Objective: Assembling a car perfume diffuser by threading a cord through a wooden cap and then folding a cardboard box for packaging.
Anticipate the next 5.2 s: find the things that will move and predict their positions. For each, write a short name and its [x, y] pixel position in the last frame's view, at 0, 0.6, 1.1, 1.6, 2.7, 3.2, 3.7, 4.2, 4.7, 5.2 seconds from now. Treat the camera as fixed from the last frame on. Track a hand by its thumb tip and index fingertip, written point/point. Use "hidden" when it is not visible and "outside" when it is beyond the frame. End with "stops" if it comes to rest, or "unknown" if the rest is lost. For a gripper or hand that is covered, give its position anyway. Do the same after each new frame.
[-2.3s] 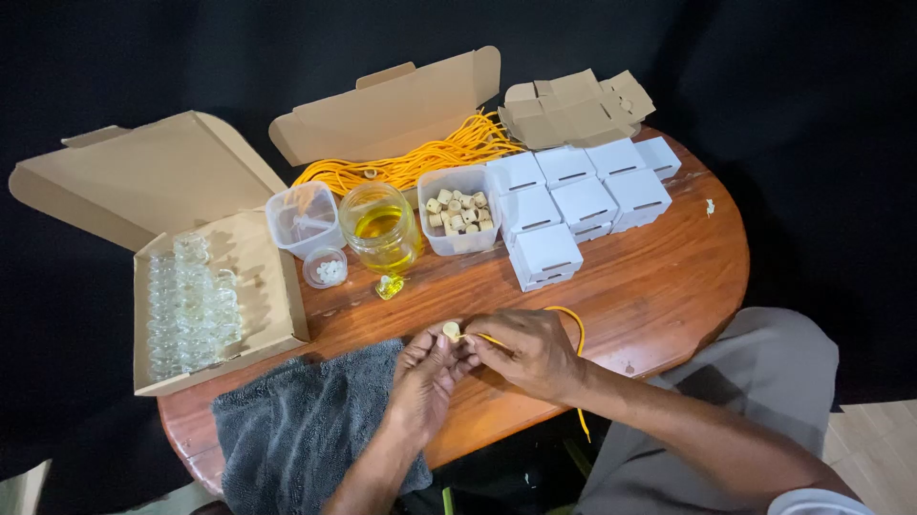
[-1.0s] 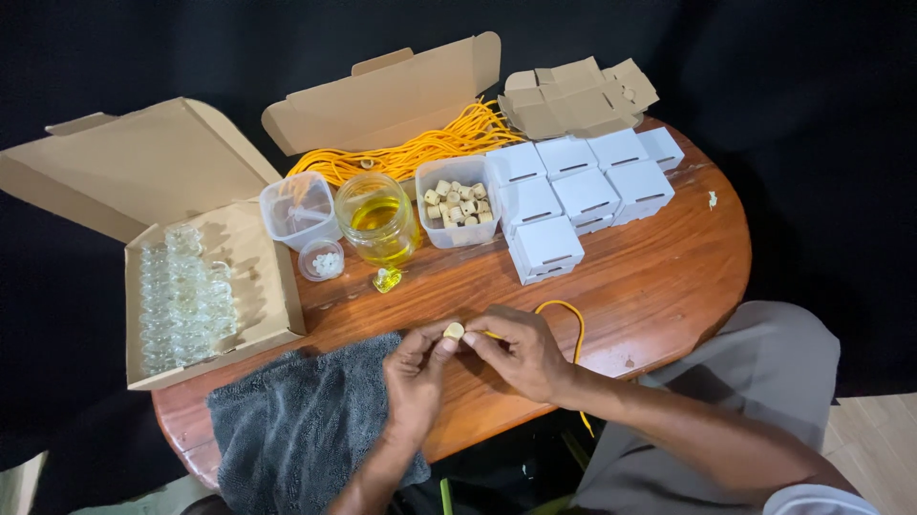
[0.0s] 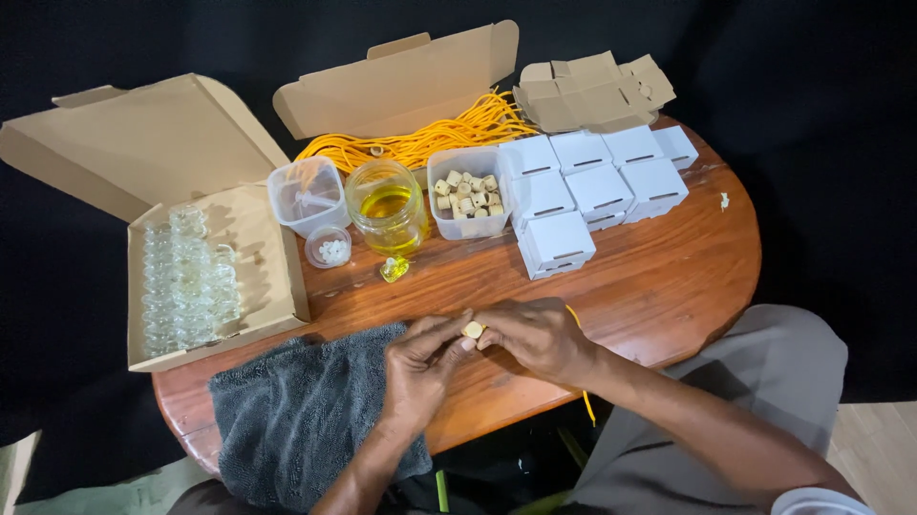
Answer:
wooden diffuser cap: [473, 330] [474, 325] [483, 306] [478, 306] [464, 305] [451, 307] [442, 310] [433, 309] [427, 306] [410, 309]
orange cord: [575, 315] [578, 315] [454, 307] [428, 312] [487, 309] [488, 322] [473, 307] [471, 304] [470, 315] [425, 297]
left hand: [472, 342]/[471, 314] [454, 335]/[461, 329] [395, 309]/[399, 304] [303, 295]/[310, 295] [443, 333]/[457, 323] [460, 322]/[467, 314] [452, 317]/[448, 297] [441, 314]/[438, 299] [436, 309]/[432, 296] [485, 344]/[486, 299]
right hand: [485, 334]/[470, 314] [481, 331]/[474, 315] [488, 316]/[483, 307] [484, 312]/[474, 303] [476, 355]/[463, 348] [512, 355]/[525, 370] [476, 329]/[477, 309] [502, 308]/[508, 306] [517, 337]/[514, 332] [497, 342]/[491, 331]

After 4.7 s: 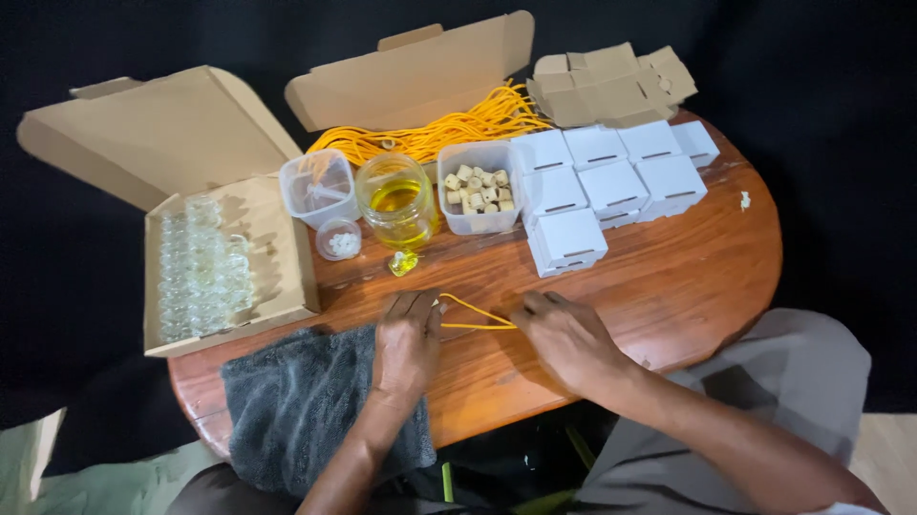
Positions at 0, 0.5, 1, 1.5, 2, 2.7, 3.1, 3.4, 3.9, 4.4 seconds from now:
wooden diffuser cap: [436, 302] [416, 307] stops
orange cord: [479, 312] [434, 293] [500, 311] [496, 312] [472, 337] [469, 318] [470, 317] [484, 321] [493, 323] [495, 335]
left hand: [445, 305]/[441, 292] [493, 342]/[494, 297] [472, 327]/[486, 315] [479, 320]/[484, 323] [455, 318]/[465, 297] [425, 308]/[422, 300] [425, 306]/[421, 294] [425, 305]/[423, 292] [473, 342]/[472, 316] [485, 341]/[490, 340]
right hand: [525, 336]/[523, 330] [504, 340]/[499, 329] [540, 281]/[534, 282] [510, 313]/[501, 297] [485, 343]/[474, 317] [533, 324]/[532, 333] [537, 319]/[531, 334] [558, 312]/[552, 331] [534, 324]/[526, 323] [509, 335]/[510, 337]

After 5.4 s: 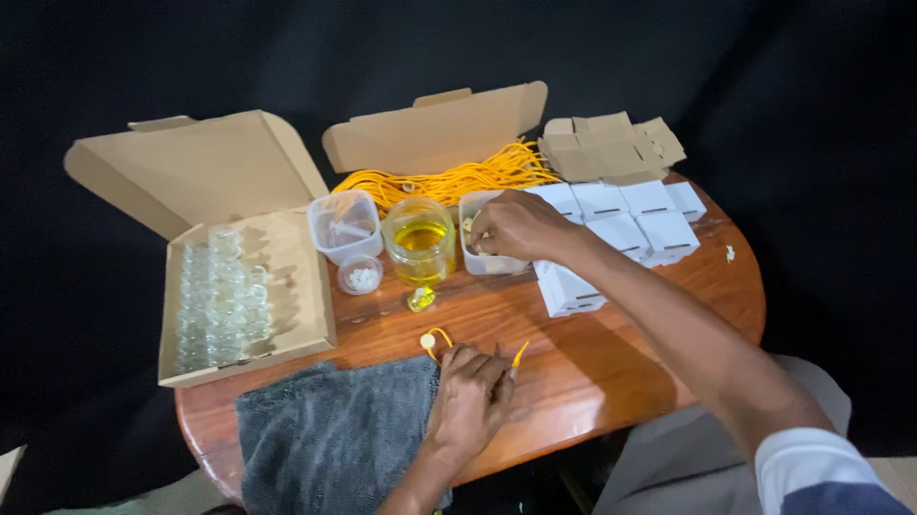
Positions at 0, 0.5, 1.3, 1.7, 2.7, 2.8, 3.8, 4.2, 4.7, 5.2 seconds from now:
small wooden bead: hidden hidden hidden [525, 291] [543, 347] [543, 347] [544, 351] [541, 354] [539, 348] [537, 343]
left hand: [512, 373]/[508, 378] [511, 369]/[505, 378] [506, 363]/[508, 364] [502, 358]/[507, 359] [508, 365]/[511, 366] [510, 367]/[512, 368] [509, 373]/[513, 376] [507, 377]/[511, 376] [506, 372]/[511, 375] [508, 361]/[512, 358]
right hand: [483, 246]/[476, 250] [481, 242]/[482, 251] [483, 246]/[492, 249] [522, 294]/[518, 284] [515, 346]/[515, 350] [514, 346]/[512, 350] [512, 349]/[509, 353] [512, 349]/[504, 345] [512, 347]/[515, 354] [516, 347]/[514, 343]

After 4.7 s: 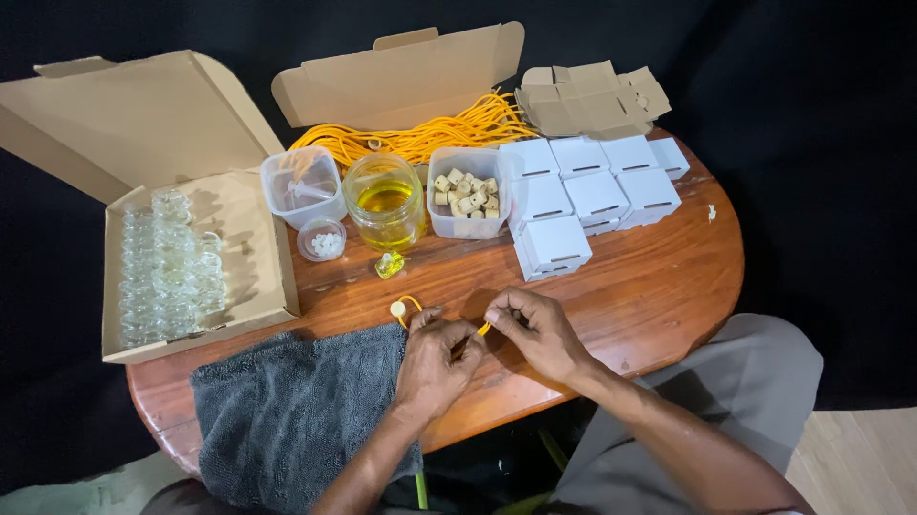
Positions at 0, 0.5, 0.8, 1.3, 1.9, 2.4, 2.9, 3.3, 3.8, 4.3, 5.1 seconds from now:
wooden diffuser cap: [397, 308] [397, 308] [397, 308] [397, 308] [397, 308] [397, 308] [397, 308] [420, 315] [449, 325] [478, 335] [475, 328]
orange cord: [483, 329] [480, 323] [479, 321] [486, 326] [483, 328] [412, 301] [420, 313] [526, 307] [521, 337] [504, 327] [515, 333]
small wooden bead: [513, 313] [512, 308] [511, 305] [500, 315] [496, 321] [490, 325] [479, 322] [469, 319] [477, 330] [483, 329] [493, 328]
left hand: [479, 338]/[484, 340] [481, 326]/[485, 324] [480, 327]/[481, 328] [480, 335]/[484, 331] [481, 335]/[487, 332] [484, 334]/[489, 332] [488, 338]/[482, 326] [464, 327]/[466, 320] [479, 339]/[480, 325] [486, 346]/[485, 329] [481, 337]/[476, 317]
right hand: [485, 312]/[488, 319] [489, 312]/[487, 308] [513, 308]/[503, 296] [503, 307]/[491, 311] [501, 313]/[490, 316] [492, 325]/[486, 318] [483, 324]/[487, 333] [601, 274]/[590, 284] [538, 328]/[534, 306] [496, 332]/[489, 333] [496, 337]/[489, 327]

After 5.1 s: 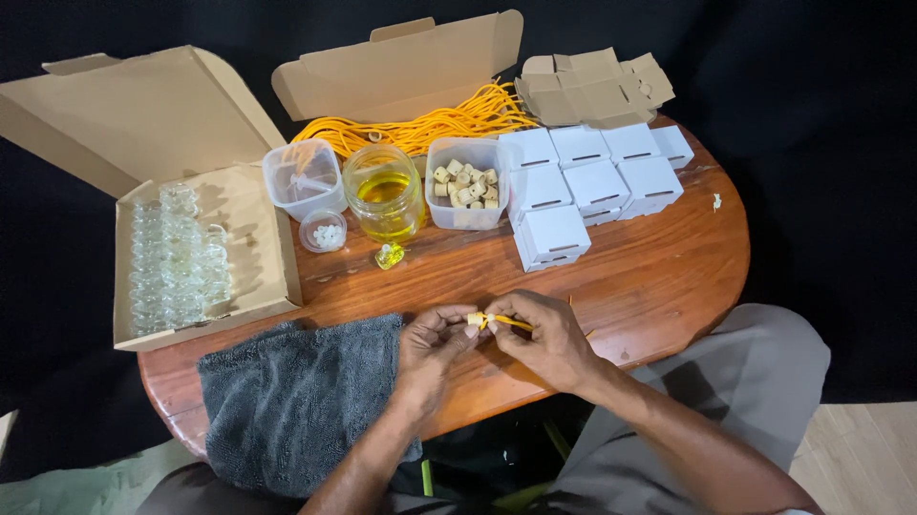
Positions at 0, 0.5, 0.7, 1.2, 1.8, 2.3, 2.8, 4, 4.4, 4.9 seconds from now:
orange cord: [513, 323] [510, 320] [504, 320] [513, 321] [498, 336] [503, 336] [587, 301] [547, 304] stops
left hand: [479, 327]/[475, 308] [478, 327]/[481, 313] [483, 331]/[481, 312] [479, 323]/[483, 311] [481, 327]/[483, 316] [474, 319]/[470, 306] [470, 345]/[479, 369] [517, 400]/[491, 435] [518, 393]/[497, 431] [400, 271]/[365, 253]
right hand: [493, 327]/[486, 317] [499, 323]/[491, 313] [495, 325]/[483, 320] [496, 324]/[490, 317] [489, 335]/[488, 336] [473, 345]/[463, 316] [484, 324]/[477, 309] [471, 362]/[464, 374] [468, 363]/[472, 383] [472, 329]/[460, 323]

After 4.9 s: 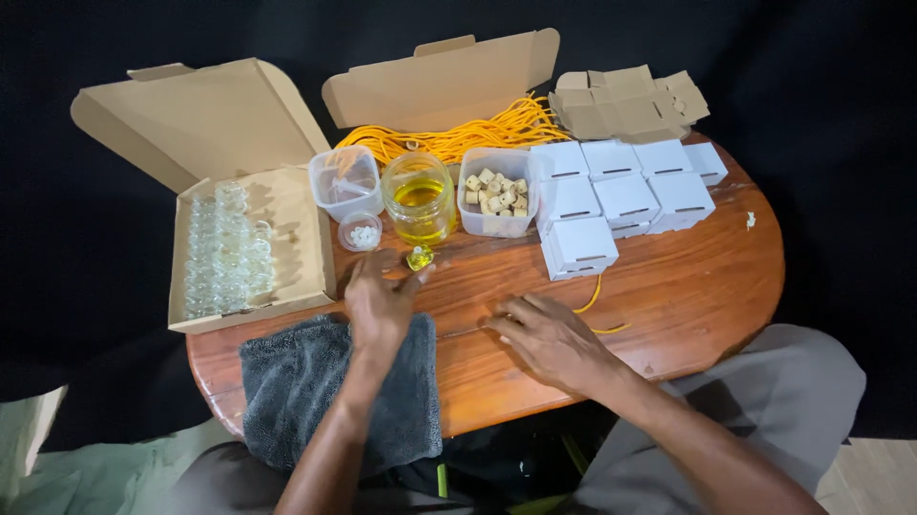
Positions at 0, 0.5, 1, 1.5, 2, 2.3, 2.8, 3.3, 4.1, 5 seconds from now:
wooden diffuser cap: [506, 309] [502, 296] [519, 285] [511, 309] [510, 312] [512, 313] [511, 312] [509, 312] [511, 323] hidden
orange cord: [590, 305] [515, 288] [541, 270] [529, 286] [518, 300] [530, 321] [550, 358] [591, 366] hidden [603, 317]
small glass bottle of yellow perfume: [420, 257] [423, 256] [495, 316] [499, 325] [495, 325] [497, 324] [496, 324] [497, 324] [502, 335] [460, 308]
left hand: [430, 274]/[397, 255] [428, 268]/[416, 256] [499, 331]/[496, 310] [508, 338]/[506, 323] [508, 336]/[506, 315] [505, 332]/[504, 314] [505, 332]/[505, 311] [507, 331]/[506, 312] [501, 336]/[509, 328] [462, 314]/[461, 290]
right hand: [498, 334]/[486, 327] [506, 302]/[494, 297] [522, 288]/[511, 278] [515, 308]/[502, 306] [514, 317]/[515, 314] [519, 315]/[509, 306] [508, 321]/[520, 313] [512, 317]/[522, 316] [516, 323]/[512, 324] [481, 316]/[471, 282]

